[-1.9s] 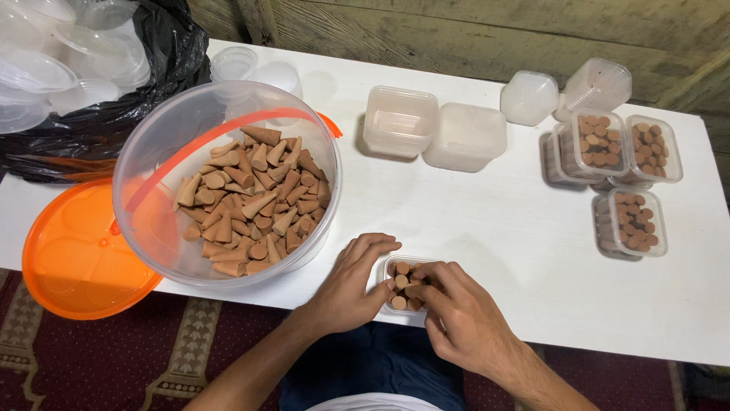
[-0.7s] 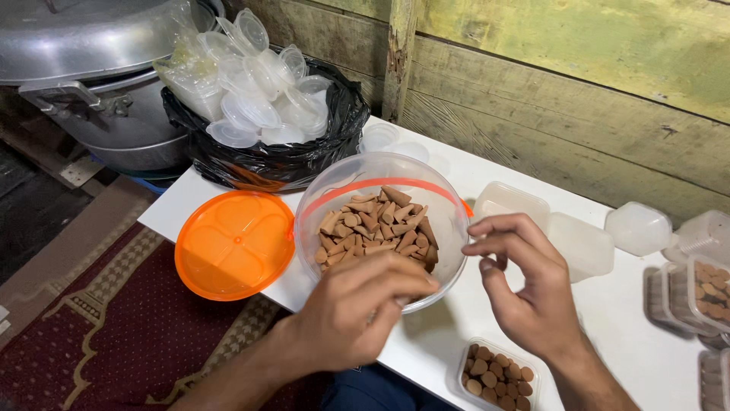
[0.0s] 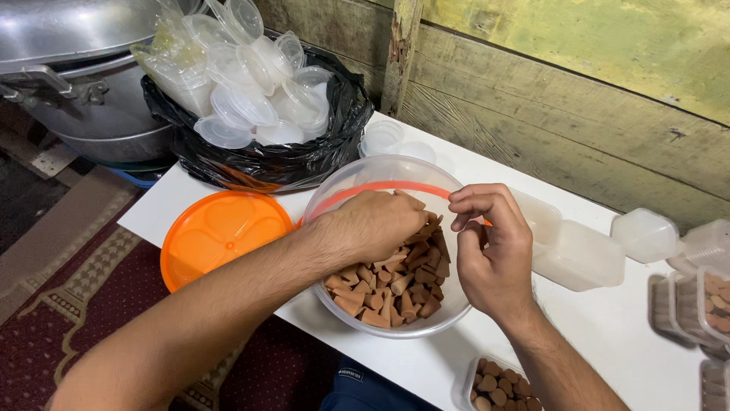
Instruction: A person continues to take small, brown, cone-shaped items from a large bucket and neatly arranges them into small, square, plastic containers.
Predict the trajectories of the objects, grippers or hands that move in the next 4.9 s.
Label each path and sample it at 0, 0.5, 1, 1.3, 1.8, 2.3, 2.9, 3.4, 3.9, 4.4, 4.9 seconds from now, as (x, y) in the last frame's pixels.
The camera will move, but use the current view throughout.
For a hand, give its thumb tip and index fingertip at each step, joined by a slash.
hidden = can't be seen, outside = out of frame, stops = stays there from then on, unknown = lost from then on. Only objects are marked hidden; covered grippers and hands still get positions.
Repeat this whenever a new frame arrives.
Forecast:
small brown cone: hidden hidden hidden (511, 295) outside outside (525, 406) hidden hidden hidden hidden
left hand: (405, 249)/(415, 225) (416, 245)/(420, 232) (427, 266)/(423, 250) (502, 301)/(511, 291) outside (517, 387)/(542, 378) (478, 356)/(513, 356) (461, 356)/(483, 345) (487, 389)/(496, 350) (483, 389)/(492, 342) (484, 391)/(494, 342)
right hand: (477, 227)/(452, 210) (479, 227)/(457, 213) (490, 257)/(467, 248) (521, 304)/(530, 279) outside/(616, 409) outside outside/(532, 395) (503, 403)/(497, 401) (515, 408)/(504, 401) (518, 409)/(500, 401) outside/(502, 397)

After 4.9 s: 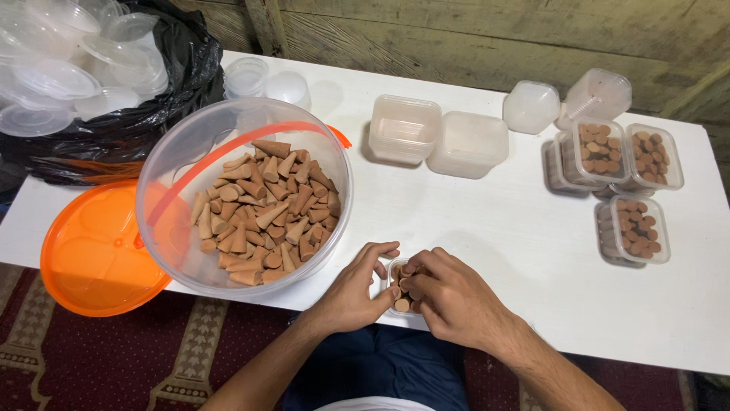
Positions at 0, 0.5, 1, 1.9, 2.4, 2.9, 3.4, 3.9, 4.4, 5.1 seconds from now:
small brown cone: hidden hidden hidden hidden hidden hidden hidden (333, 237) (445, 293) (405, 281)
left hand: (395, 292)/(398, 246) (384, 321)/(386, 291) (216, 225)/(221, 199) (278, 210)/(275, 197) (293, 223)/(282, 221) (296, 237)/(288, 229) (279, 230)/(272, 228) (338, 237)/(300, 244) (430, 292)/(438, 281) (379, 271)/(387, 249)
right hand: (431, 297)/(406, 291) (439, 243)/(401, 246) (334, 168)/(296, 178) (302, 150)/(263, 152) (299, 146)/(260, 151) (298, 148)/(261, 151) (304, 147)/(264, 147) (375, 231)/(364, 215) (447, 296)/(435, 283) (416, 274)/(401, 265)

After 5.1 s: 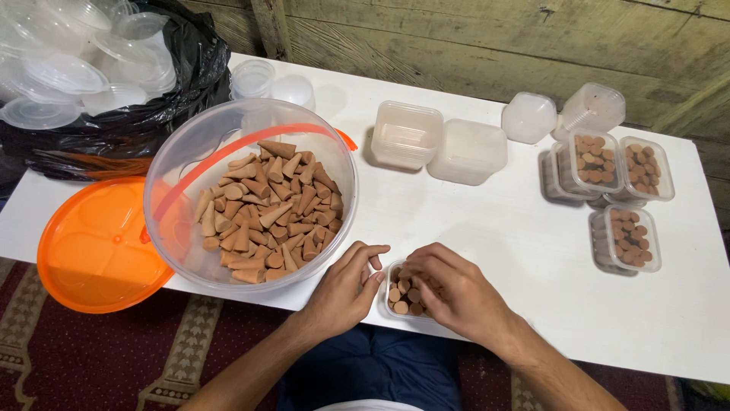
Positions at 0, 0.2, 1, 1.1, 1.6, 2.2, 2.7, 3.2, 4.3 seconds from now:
stack of translucent rectangular lids: (468, 152) (468, 152) (468, 152) (468, 152) (468, 152) (468, 152) (468, 152) (468, 152) (455, 210)
left hand: (379, 273)/(388, 252) (377, 274)/(385, 252) (381, 277)/(389, 256) (381, 276)/(389, 255) (383, 276)/(391, 255) (386, 274)/(393, 251) (390, 250)/(399, 227) (451, 196)/(422, 168) (444, 240)/(428, 169)
right hand: (417, 278)/(402, 268) (404, 284)/(394, 274) (410, 285)/(398, 277) (416, 290)/(401, 280) (442, 293)/(413, 283) (438, 304)/(422, 296) (472, 215)/(469, 210) (495, 182)/(515, 151) (477, 238)/(481, 233)

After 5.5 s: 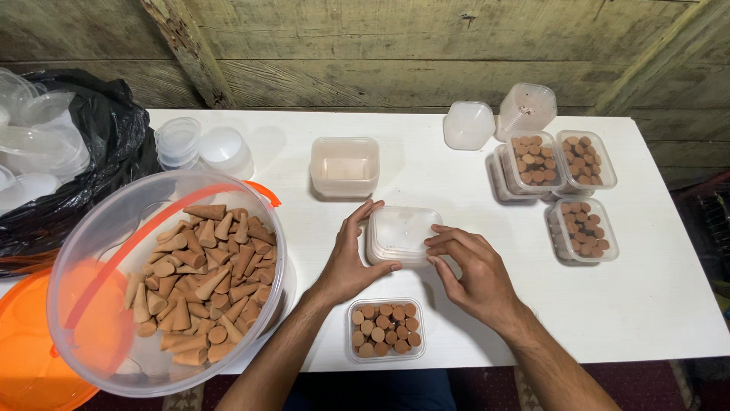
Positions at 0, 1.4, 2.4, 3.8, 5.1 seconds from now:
stack of translucent rectangular lids: (404, 236) (405, 236) (418, 175) stops
clear rectangular lid: (406, 231) (384, 324) (384, 324) (383, 325) (390, 328)
left hand: (402, 269)/(370, 202) (366, 252)/(363, 234) (386, 227)/(390, 203) (355, 302)/(375, 296) (352, 307)/(362, 302)
right hand: (433, 256)/(426, 253) (432, 279)/(454, 248) (433, 211)/(458, 189) (410, 303)/(404, 293) (414, 304)/(410, 295)

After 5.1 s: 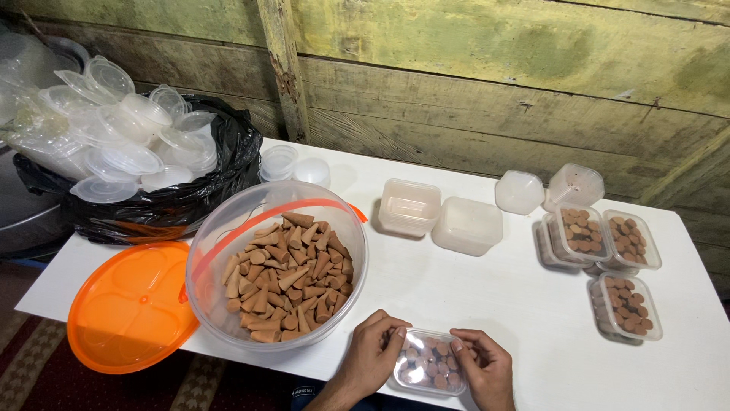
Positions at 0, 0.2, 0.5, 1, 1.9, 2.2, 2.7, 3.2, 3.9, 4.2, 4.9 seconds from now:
left hand: (402, 329)/(411, 328) (403, 328)/(410, 331) (404, 330)/(409, 337) (406, 323)/(409, 332) (407, 324)/(413, 328) (405, 323)/(411, 330) (434, 320)/(437, 318) (416, 314)/(421, 318) (418, 310)/(419, 323) (428, 313)/(421, 323) (410, 317)/(410, 325)
right hand: (454, 344)/(451, 335) (456, 342)/(451, 336) (455, 343)/(450, 337) (427, 330)/(431, 344) (445, 327)/(442, 330) (447, 331)/(445, 325) (451, 332)/(443, 319) (444, 321)/(438, 324) (447, 321)/(439, 321) (445, 321)/(438, 324) (443, 327)/(437, 322)

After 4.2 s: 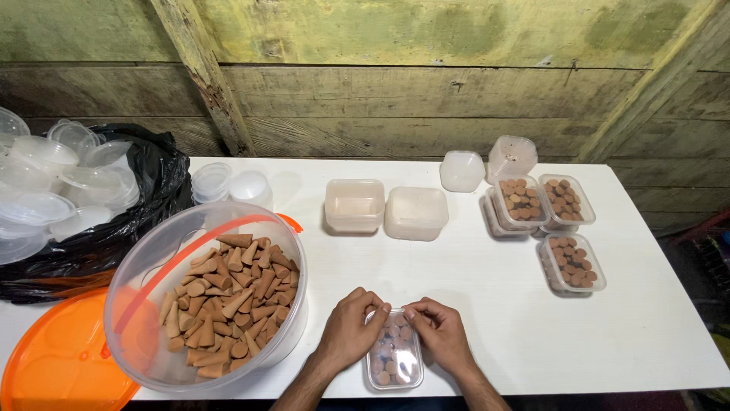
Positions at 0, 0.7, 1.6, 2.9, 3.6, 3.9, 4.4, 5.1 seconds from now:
left hand: (387, 307)/(383, 318) (370, 315)/(371, 322) (382, 306)/(381, 319) (385, 318)/(381, 327) (381, 318)/(379, 329) (388, 319)/(381, 330) (385, 321)/(378, 330) (397, 318)/(390, 330)
right hand: (406, 311)/(400, 315) (405, 317)/(399, 314) (410, 318)/(399, 319) (400, 324)/(399, 333) (405, 321)/(406, 332) (404, 322)/(406, 333) (408, 318)/(403, 324) (406, 318)/(404, 327)

